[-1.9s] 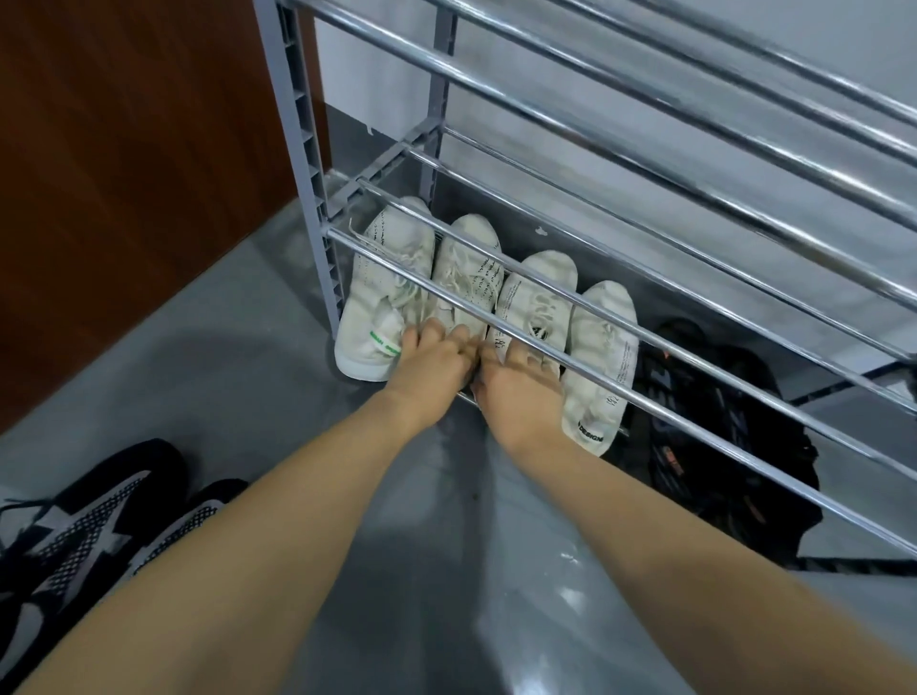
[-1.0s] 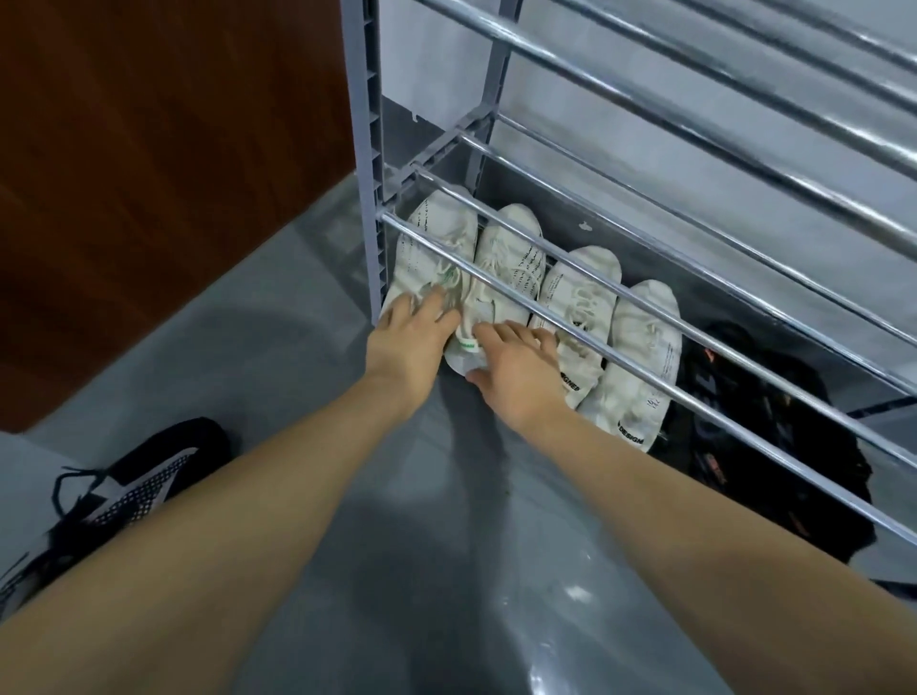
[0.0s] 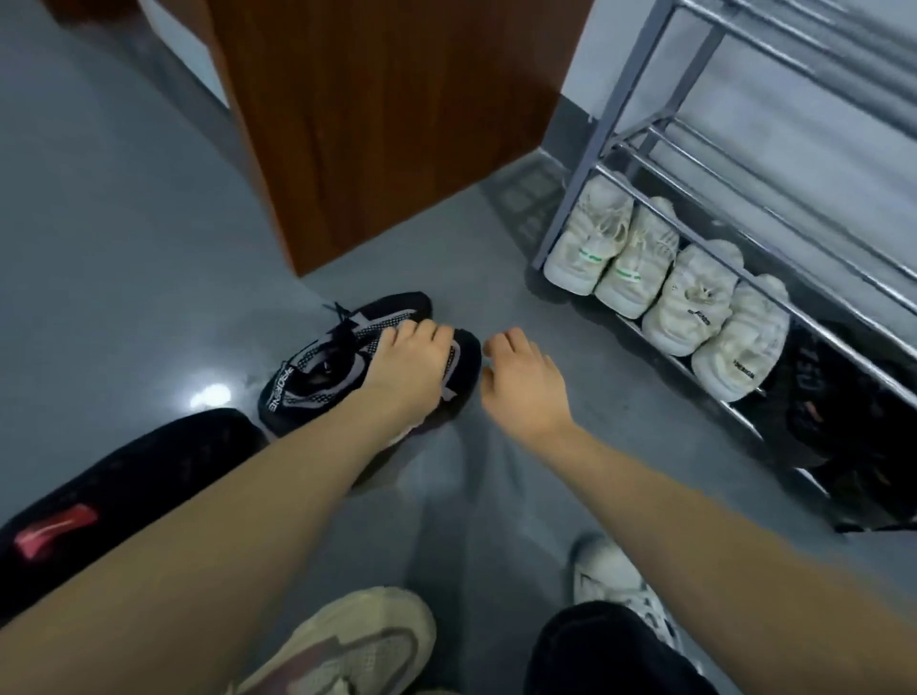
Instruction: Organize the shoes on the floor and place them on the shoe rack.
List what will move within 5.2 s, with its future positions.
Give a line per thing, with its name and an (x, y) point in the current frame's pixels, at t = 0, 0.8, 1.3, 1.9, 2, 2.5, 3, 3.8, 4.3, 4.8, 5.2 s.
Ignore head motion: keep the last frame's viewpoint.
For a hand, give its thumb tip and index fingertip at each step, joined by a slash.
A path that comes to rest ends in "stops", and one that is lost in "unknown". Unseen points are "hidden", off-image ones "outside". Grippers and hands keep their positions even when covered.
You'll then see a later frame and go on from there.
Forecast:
black and gray mesh sneaker: (337, 361) (354, 347) (379, 357) (378, 364) (376, 359) (410, 279) (606, 192) (658, 134) (670, 140) (665, 136) (669, 131)
black and gray mesh sneaker: (447, 380) (406, 400) (448, 378) (446, 385) (445, 382) (495, 311) (717, 227) (727, 175) (736, 183) (733, 174) (731, 172)
left hand: (436, 377)/(445, 321) (315, 403)/(337, 378) (386, 419)/(393, 398) (370, 453)/(386, 426) (370, 450)/(386, 418) (419, 383)/(435, 341) (594, 263)/(637, 226) (652, 174)/(695, 142) (647, 176)/(697, 158) (632, 169)/(683, 144) (633, 167)/(675, 145)
right hand: (488, 364)/(487, 345) (340, 444)/(346, 421) (456, 434)/(436, 428) (430, 491)/(424, 444) (430, 493)/(419, 447) (490, 419)/(481, 381) (696, 328)/(703, 287) (660, 238)/(692, 174) (670, 263)/(706, 210) (674, 234)/(694, 195) (662, 225)/(687, 188)

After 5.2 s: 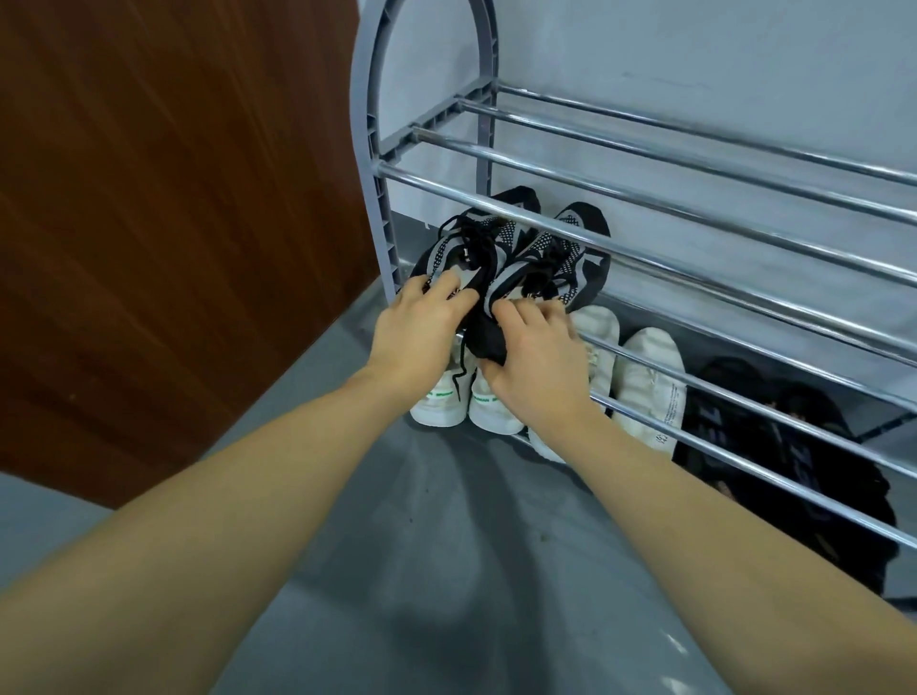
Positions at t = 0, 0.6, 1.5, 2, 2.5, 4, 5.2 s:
left hand: (428, 319)/(466, 279) (406, 368)/(449, 293) outside unknown
right hand: (485, 363)/(497, 317) (486, 384)/(512, 312) (22, 624)/(64, 593) unknown

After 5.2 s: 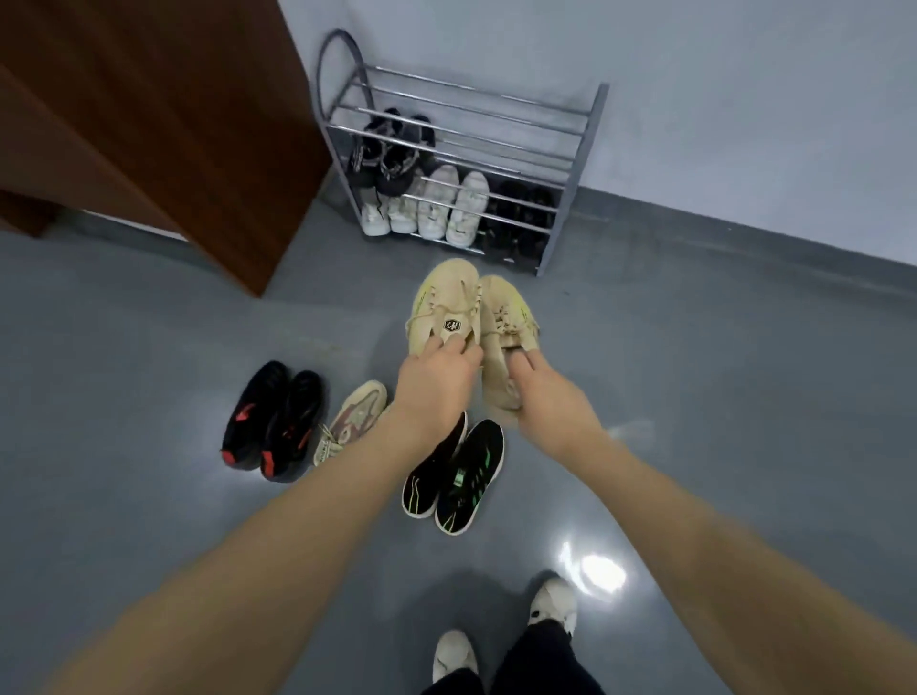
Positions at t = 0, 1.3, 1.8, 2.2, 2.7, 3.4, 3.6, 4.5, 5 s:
cream and yellow sneaker: (446, 318) (370, 188) (410, 187) (442, 177) (448, 171) (453, 182) (469, 169) (457, 176) (457, 177)
cream and yellow sneaker: (507, 337) (405, 177) (447, 185) (473, 176) (483, 175) (488, 180) (499, 179) (489, 182) (491, 183)
left hand: (459, 372)/(470, 355) (352, 192)/(370, 181) (392, 213)/(401, 197) (420, 211)/(434, 196) (448, 185)/(452, 194) (440, 207)/(453, 193) (444, 189)/(455, 183) (442, 213)/(448, 201) (446, 197)/(456, 177)
right hand: (531, 402)/(515, 379) (412, 210)/(409, 194) (454, 211)/(443, 201) (467, 210)/(456, 200) (482, 208)/(467, 202) (475, 208)/(481, 197) (476, 205)/(483, 198) (474, 208)/(476, 200) (470, 208)/(467, 196)

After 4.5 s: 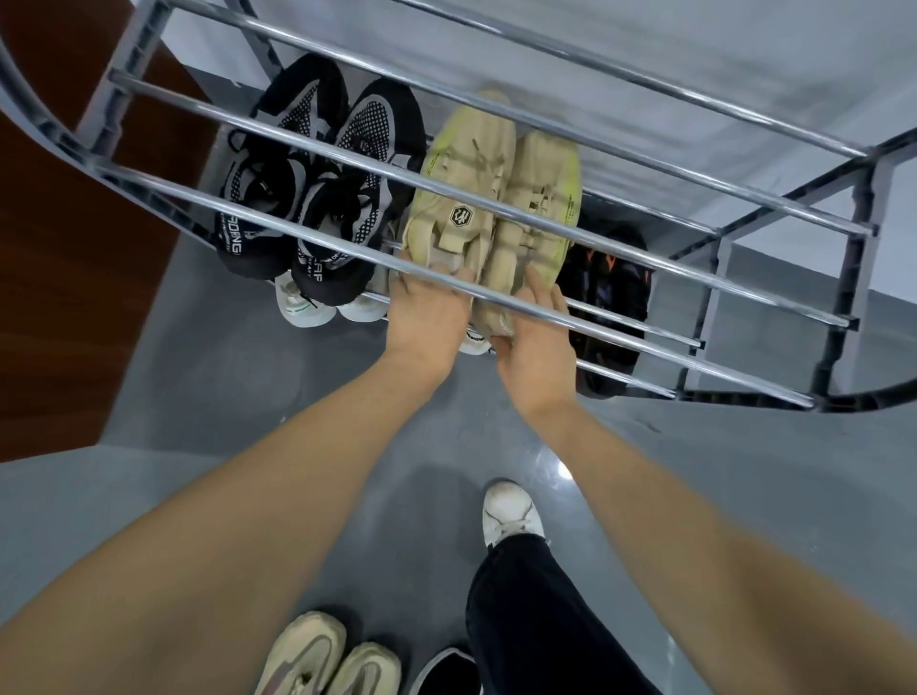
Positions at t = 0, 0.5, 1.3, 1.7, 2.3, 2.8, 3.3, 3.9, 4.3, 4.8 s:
black sneaker with green stripes: (447, 674) (447, 674) (447, 674) (447, 674) (447, 674) (447, 674) (435, 637) (438, 655) outside outside
left hand: (431, 336)/(444, 307) (441, 298)/(463, 246) (161, 679)/(173, 583) unknown
right hand: (505, 333)/(510, 313) (496, 333)/(488, 296) (363, 658)/(373, 598) outside unknown

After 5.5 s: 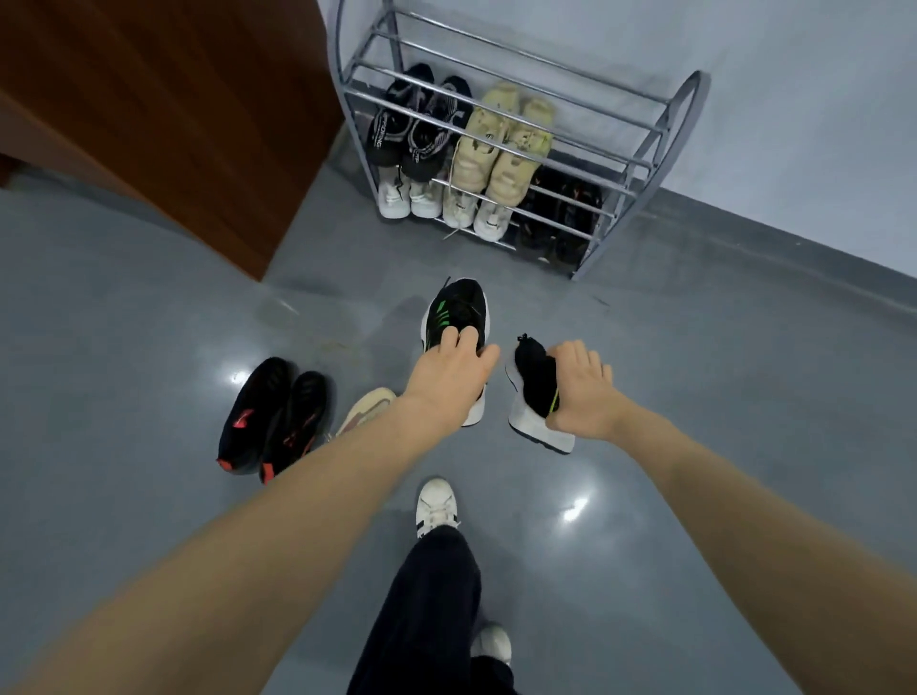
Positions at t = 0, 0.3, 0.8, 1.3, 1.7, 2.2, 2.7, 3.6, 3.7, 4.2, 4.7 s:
black sneaker with green stripes: (457, 337) (474, 282) (534, 200) (549, 185) (544, 179) (557, 161) (558, 167) (562, 165) (563, 164) (559, 166) (563, 173)
black sneaker with green stripes: (539, 391) (550, 294) (581, 222) (595, 212) (588, 199) (602, 185) (595, 185) (604, 177) (605, 176) (603, 178) (604, 187)
left hand: (452, 388)/(479, 349) (463, 317)/(496, 278) (518, 227)/(532, 227) (540, 201)/(549, 221) (533, 212)/(544, 215) (546, 200)/(550, 207) (536, 232)/(545, 209) (549, 216)/(554, 201) (547, 218)/(553, 203) (540, 223)/(551, 204) (540, 224)/(558, 184)
right hand: (554, 410)/(549, 364) (584, 311)/(565, 290) (596, 237)/(583, 225) (608, 240)/(588, 230) (596, 249)/(579, 228) (594, 245)/(582, 228) (573, 226)/(568, 215) (587, 229)/(579, 215) (586, 229)/(580, 212) (578, 235)/(576, 207) (571, 234)/(577, 202)

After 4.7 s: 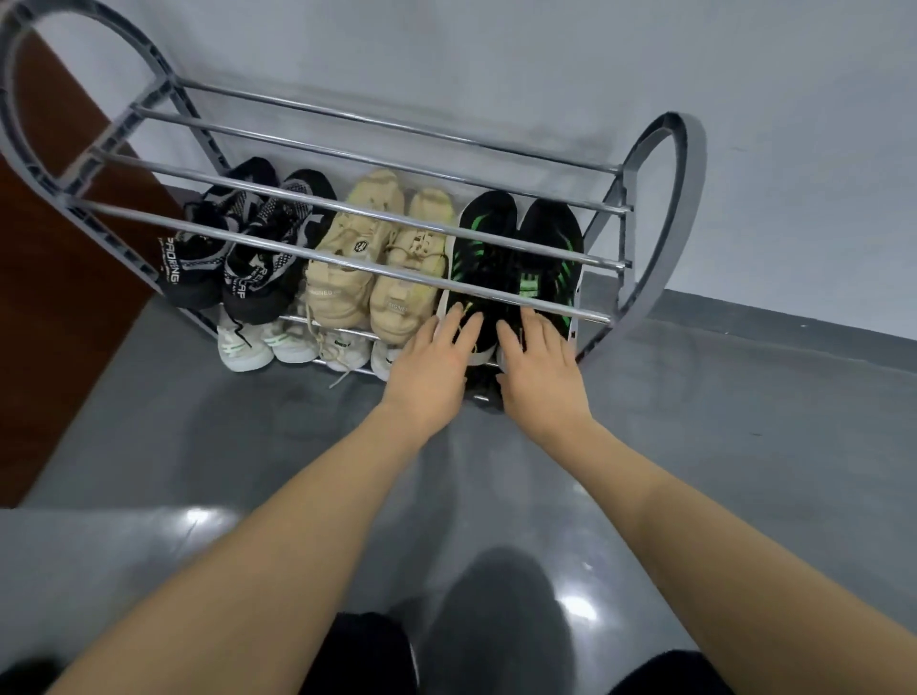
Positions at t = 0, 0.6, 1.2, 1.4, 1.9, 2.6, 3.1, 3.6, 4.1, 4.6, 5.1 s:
left hand: (457, 371)/(474, 307) (167, 512)/(192, 462) outside unknown
right hand: (511, 381)/(511, 329) (410, 470)/(404, 450) outside outside outside outside outside outside unknown

